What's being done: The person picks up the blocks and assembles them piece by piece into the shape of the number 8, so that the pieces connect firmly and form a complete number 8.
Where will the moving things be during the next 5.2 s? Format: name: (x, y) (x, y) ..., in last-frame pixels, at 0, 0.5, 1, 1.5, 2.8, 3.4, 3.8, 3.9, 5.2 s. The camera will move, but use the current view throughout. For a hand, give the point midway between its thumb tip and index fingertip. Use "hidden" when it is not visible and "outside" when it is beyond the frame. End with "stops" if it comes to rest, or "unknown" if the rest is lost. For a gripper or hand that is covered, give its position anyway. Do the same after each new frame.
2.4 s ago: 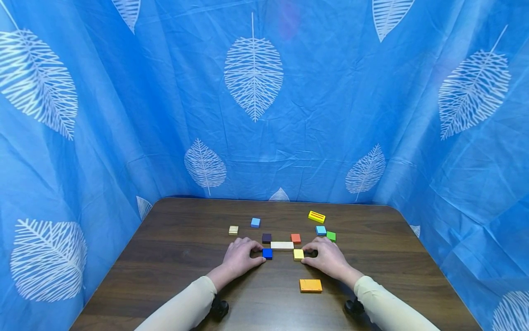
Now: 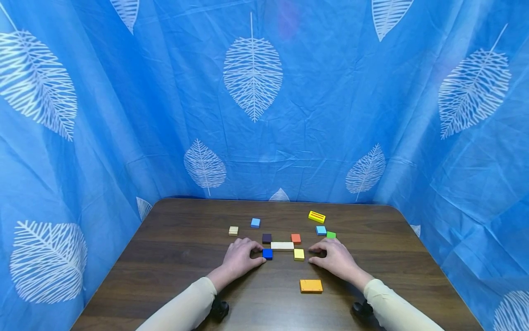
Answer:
green square block: (331, 235) (331, 235) (331, 235) (331, 236) (331, 236) (325, 240) (309, 247) (305, 252) (299, 266)
right hand: (311, 257) (333, 241) (337, 239) (337, 239) (337, 240) (331, 242) (314, 252) (310, 257) (305, 270)

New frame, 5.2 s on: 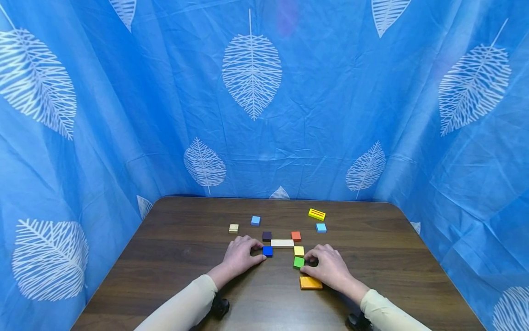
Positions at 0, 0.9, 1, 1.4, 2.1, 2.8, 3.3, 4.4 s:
left hand: (265, 254) (265, 255) (265, 255) (265, 254) (266, 254) (266, 254) (266, 254) (253, 229)

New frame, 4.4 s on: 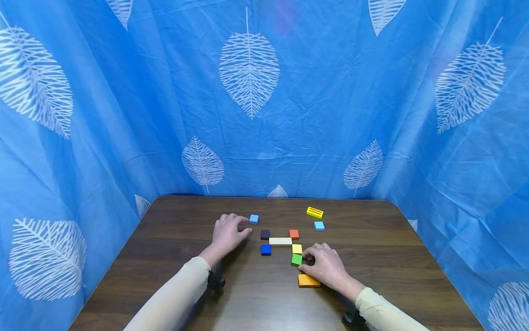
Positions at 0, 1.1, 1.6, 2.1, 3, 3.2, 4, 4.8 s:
light blue square block: (254, 219) (255, 221) (255, 220) (255, 220) (264, 247) (267, 259) stops
left hand: (251, 227) (253, 223) (253, 223) (253, 223) (262, 251) (264, 262) (267, 267) (267, 266)

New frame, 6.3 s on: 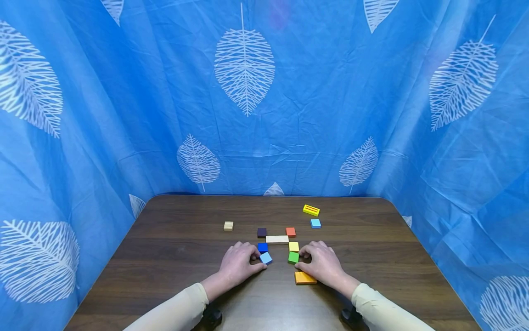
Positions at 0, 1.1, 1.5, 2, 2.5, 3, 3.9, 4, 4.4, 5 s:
right hand: (299, 263) (300, 262) (300, 263) (299, 263) (299, 263) (300, 263) (313, 277) stops

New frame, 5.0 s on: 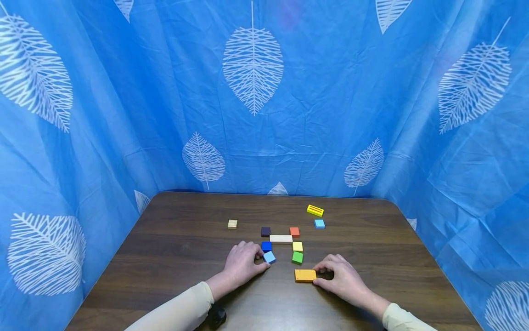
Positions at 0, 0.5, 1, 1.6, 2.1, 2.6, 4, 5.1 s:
orange rectangular block: (306, 275) (286, 266) stops
right hand: (315, 278) (296, 270) (293, 269) (290, 270) (291, 269) (291, 269) (304, 261) (294, 264)

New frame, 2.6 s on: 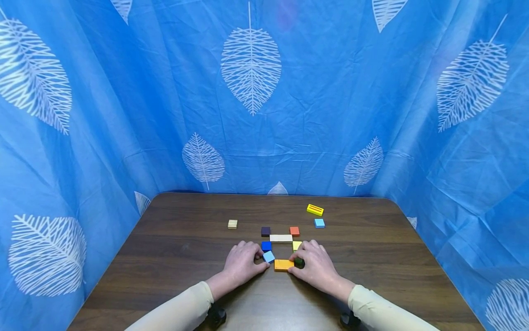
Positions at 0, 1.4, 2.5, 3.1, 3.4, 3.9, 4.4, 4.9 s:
right hand: (291, 268) (304, 260) (294, 263) (288, 268) stops

